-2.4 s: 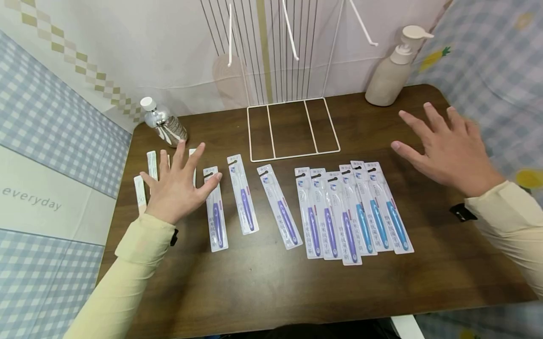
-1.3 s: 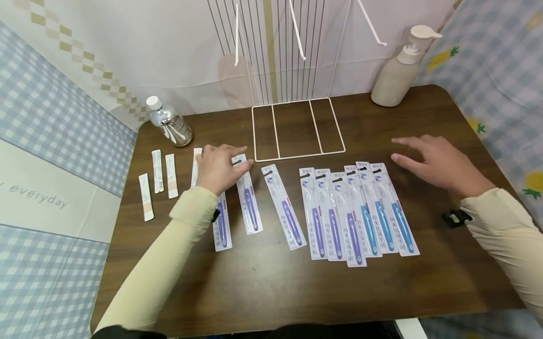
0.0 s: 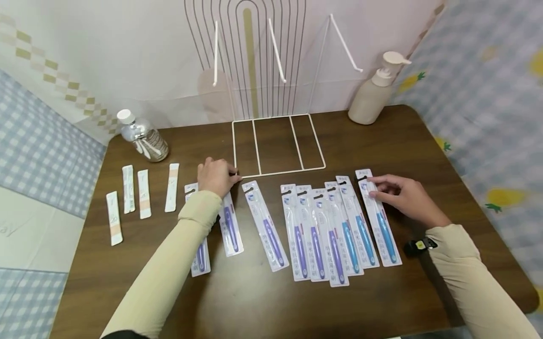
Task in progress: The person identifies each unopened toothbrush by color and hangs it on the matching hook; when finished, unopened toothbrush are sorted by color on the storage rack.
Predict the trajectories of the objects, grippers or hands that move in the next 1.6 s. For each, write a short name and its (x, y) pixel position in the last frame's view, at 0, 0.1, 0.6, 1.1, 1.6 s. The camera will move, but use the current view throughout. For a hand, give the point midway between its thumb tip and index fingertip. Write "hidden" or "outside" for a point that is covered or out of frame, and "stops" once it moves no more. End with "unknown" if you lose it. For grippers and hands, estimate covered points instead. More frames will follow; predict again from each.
packaged blue toothbrush: (378, 218) (381, 209) (377, 133) (357, 119) (332, 78)
right hand: (374, 186) (375, 181) (382, 111) (362, 90) (339, 54)

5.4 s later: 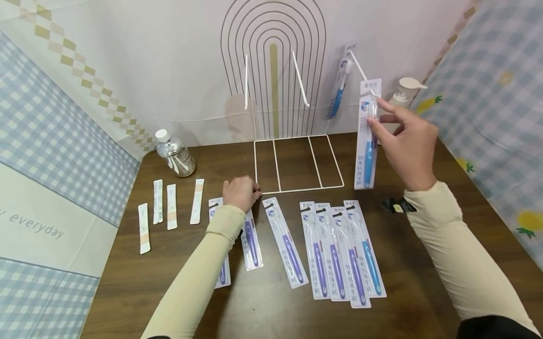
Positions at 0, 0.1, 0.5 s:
packaged blue toothbrush: (367, 135) (361, 121) (348, 94)
right hand: (374, 108) (368, 98) (355, 74)

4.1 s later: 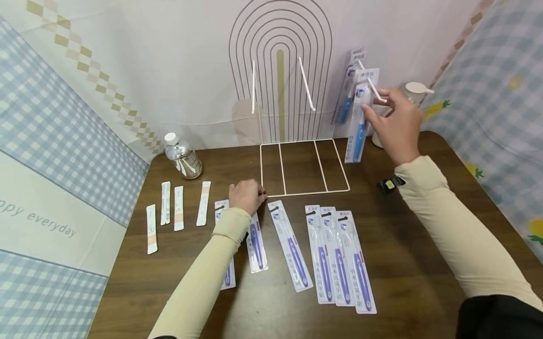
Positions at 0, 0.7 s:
packaged blue toothbrush: (361, 116) (353, 98)
right hand: (370, 98) (362, 81)

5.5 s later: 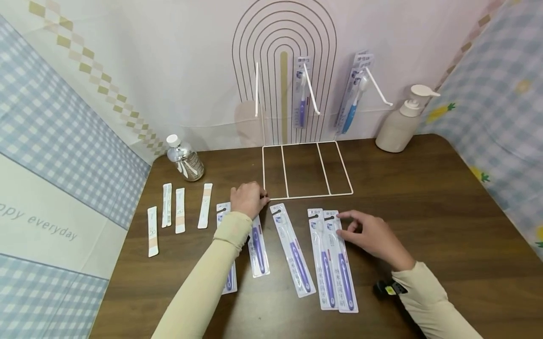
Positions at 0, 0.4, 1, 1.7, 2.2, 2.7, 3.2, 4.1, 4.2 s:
packaged purple toothbrush: (340, 261) (341, 261) (349, 193) (323, 154) (309, 117) (304, 101) stops
right hand: (339, 223) (339, 229) (352, 173) (328, 130) (315, 99) (311, 86) (326, 133) (322, 226) (323, 224)

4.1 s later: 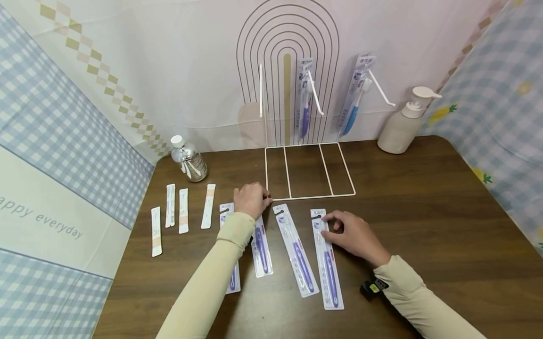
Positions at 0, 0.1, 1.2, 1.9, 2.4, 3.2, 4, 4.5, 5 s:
packaged purple toothbrush: (327, 259) (327, 258) (327, 156) (310, 112) (306, 101) stops
packaged purple toothbrush: (296, 250) (296, 250) (296, 250) (296, 250) (296, 250) (295, 250) (305, 203) (330, 153) (321, 151)
right hand: (325, 227) (326, 224) (332, 129) (314, 93) (315, 115) (288, 221) (303, 183) (337, 132) (326, 127)

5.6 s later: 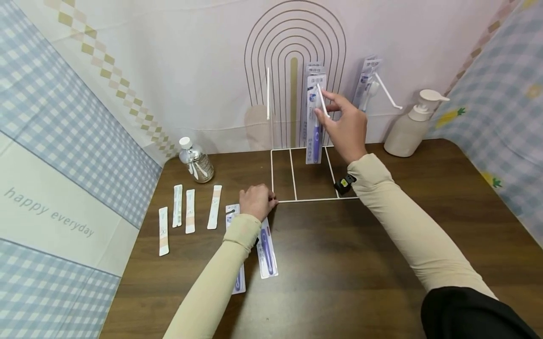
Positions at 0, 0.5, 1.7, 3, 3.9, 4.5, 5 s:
packaged purple toothbrush: (265, 240) (265, 240) (268, 246) (299, 241) (324, 149) (317, 118) (311, 117)
right hand: (320, 100) (322, 110) (268, 238) (293, 213) (328, 126) (322, 104) (323, 138)

